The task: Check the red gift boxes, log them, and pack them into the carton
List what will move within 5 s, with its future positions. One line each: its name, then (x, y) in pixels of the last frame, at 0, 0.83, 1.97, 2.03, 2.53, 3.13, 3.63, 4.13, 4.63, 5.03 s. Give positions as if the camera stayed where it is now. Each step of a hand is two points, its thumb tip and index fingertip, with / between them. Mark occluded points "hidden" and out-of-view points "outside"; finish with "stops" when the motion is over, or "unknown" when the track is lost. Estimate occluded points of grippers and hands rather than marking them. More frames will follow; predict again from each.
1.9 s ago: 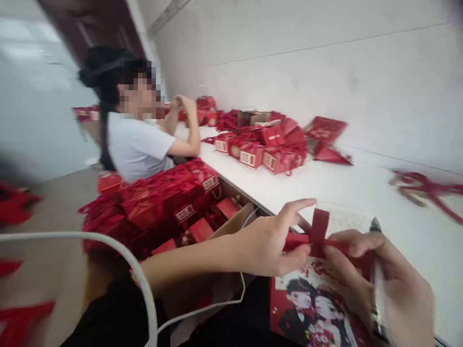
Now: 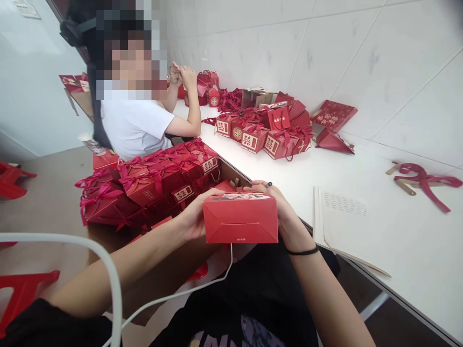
red gift box with bride and groom in white dress and suit: (241, 218) (243, 219) (262, 206) (262, 206) (243, 218) (221, 185) (218, 175) (225, 172) (233, 168) (233, 168)
clear pen with black grip: (269, 184) (270, 187) (284, 188) (284, 188) (275, 192) (354, 231) (436, 289) outside (360, 243) (351, 246)
lined notebook: (346, 227) (346, 227) (346, 227) (346, 227) (346, 227) (346, 227) (346, 227) (346, 227) (337, 217) (322, 220)
left hand: (226, 194)/(238, 200) (225, 195)/(238, 199) (229, 181)/(245, 184) (229, 181)/(243, 184) (227, 183)/(236, 202) (208, 174)/(210, 173) (212, 171)/(214, 161) unknown
right hand: (247, 186)/(257, 190) (248, 186)/(253, 186) (270, 184)/(276, 184) (271, 185)/(275, 185) (262, 187)/(266, 187) (338, 202)/(332, 206) (415, 249)/(404, 255) outside/(443, 280) (349, 232)/(350, 227) (342, 234)/(341, 232)

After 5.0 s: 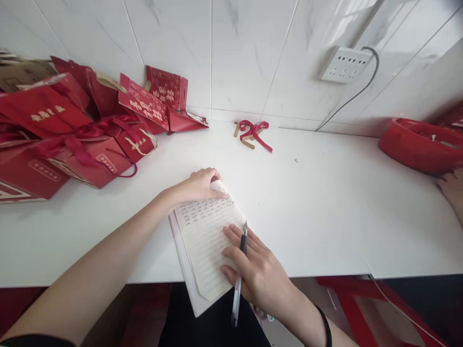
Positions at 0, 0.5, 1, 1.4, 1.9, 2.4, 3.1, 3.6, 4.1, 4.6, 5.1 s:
clear pen with black grip: (239, 275) (245, 288) (258, 220) (231, 201) (229, 208) (230, 208) (232, 194) (272, 174) (257, 172) (257, 173) (253, 179)
lined notebook: (208, 246) (210, 243) (218, 244) (219, 253) (223, 252) (223, 252) (225, 249) (215, 230) (224, 251) stops
red hexagonal gift box with ribbon bow: (93, 160) (93, 160) (93, 160) (93, 160) (93, 160) (93, 160) (93, 160) (93, 160) (93, 160) (87, 164) (110, 213)
left hand: (229, 197)/(221, 183) (224, 193)/(227, 178) (222, 192)/(229, 191) (222, 190)/(228, 195) (222, 189)/(231, 193) (221, 190)/(230, 193) (222, 191)/(230, 193) (207, 177)/(212, 178) (135, 157)/(128, 139) (93, 170)/(32, 148) (96, 240)/(53, 195)
right hand: (227, 264)/(225, 258) (226, 293)/(226, 285) (244, 215)/(226, 220) (199, 212)/(212, 219) (204, 217)/(214, 225) (207, 217)/(215, 225) (212, 202)/(228, 209) (253, 154)/(247, 167) (248, 160)/(248, 171) (248, 164)/(248, 172) (244, 167)/(247, 173)

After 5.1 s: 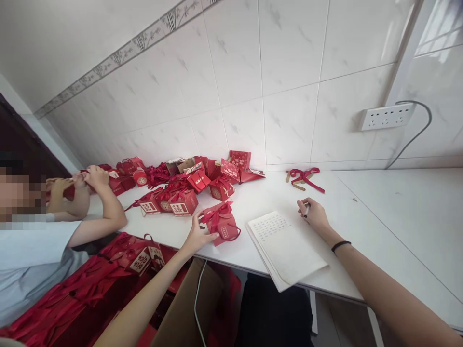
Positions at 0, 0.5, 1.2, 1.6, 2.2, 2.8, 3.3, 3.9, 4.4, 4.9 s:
clear pen with black grip: (306, 210) (269, 244) (268, 234) (271, 244) (270, 278) (282, 295) (249, 285) (282, 239) (260, 236) (271, 247)
red hexagonal gift box with ribbon bow: (219, 224) (234, 252) (236, 253) (239, 256) (239, 254) (242, 253) (240, 249) (245, 252) stops
left hand: (218, 233)/(204, 210) (217, 255)/(215, 220) (234, 236)/(238, 237) (239, 241)/(237, 243) (238, 235)/(237, 238) (238, 233)/(237, 238) (238, 238)/(237, 240) stops
right hand: (296, 201)/(300, 206) (246, 230)/(250, 230) (248, 225)/(252, 228) (251, 230)/(255, 233) (251, 251)/(254, 251) (258, 267)/(267, 270) (244, 269)/(233, 273) (263, 223)/(268, 228) (253, 229)/(250, 227) (257, 235)/(265, 235)

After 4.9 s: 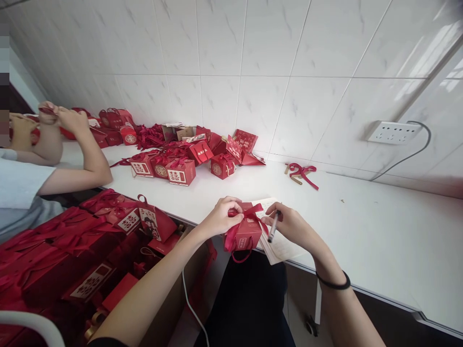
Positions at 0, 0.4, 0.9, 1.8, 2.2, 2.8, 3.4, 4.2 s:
clear pen with black grip: (273, 227) (277, 240) (251, 271) (274, 236) (291, 214) (269, 222) (274, 222) (291, 237)
left hand: (242, 216)/(241, 218) (242, 215)/(242, 217) (243, 215)/(241, 217) (244, 215)/(242, 216) (245, 215)/(243, 216) (232, 205)/(224, 217) (226, 203)/(224, 212) (251, 246)/(255, 206)
right hand: (262, 214)/(268, 215) (265, 223)/(262, 220) (245, 250)/(246, 255) (267, 215)/(273, 220) (273, 198)/(279, 212) (257, 208)/(262, 210) (259, 211)/(266, 214) (284, 223)/(287, 222)

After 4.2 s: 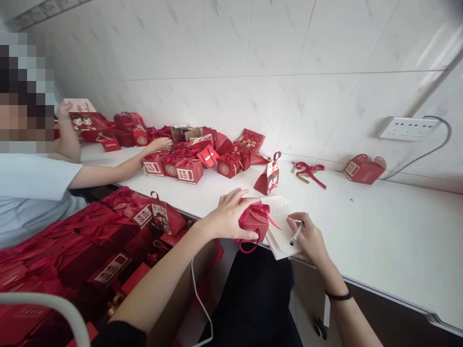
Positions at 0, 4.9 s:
clear pen with black grip: (297, 233) (344, 224)
left hand: (256, 239)/(260, 202) (217, 174)/(218, 173)
right hand: (289, 219)/(292, 219) (317, 209)/(304, 217)

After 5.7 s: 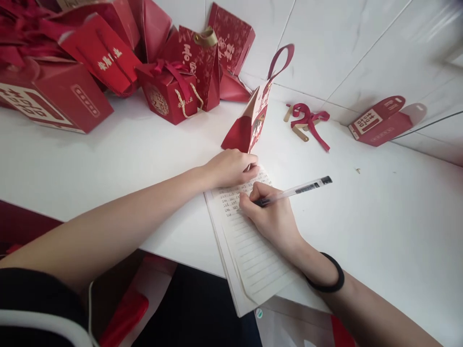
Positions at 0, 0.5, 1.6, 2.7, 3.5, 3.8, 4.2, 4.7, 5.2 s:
clear pen with black grip: (289, 193) (289, 194) (311, 184) hidden hidden hidden hidden hidden hidden
right hand: (244, 195)/(260, 209) (245, 199)/(260, 210) (272, 170)/(286, 189) unknown

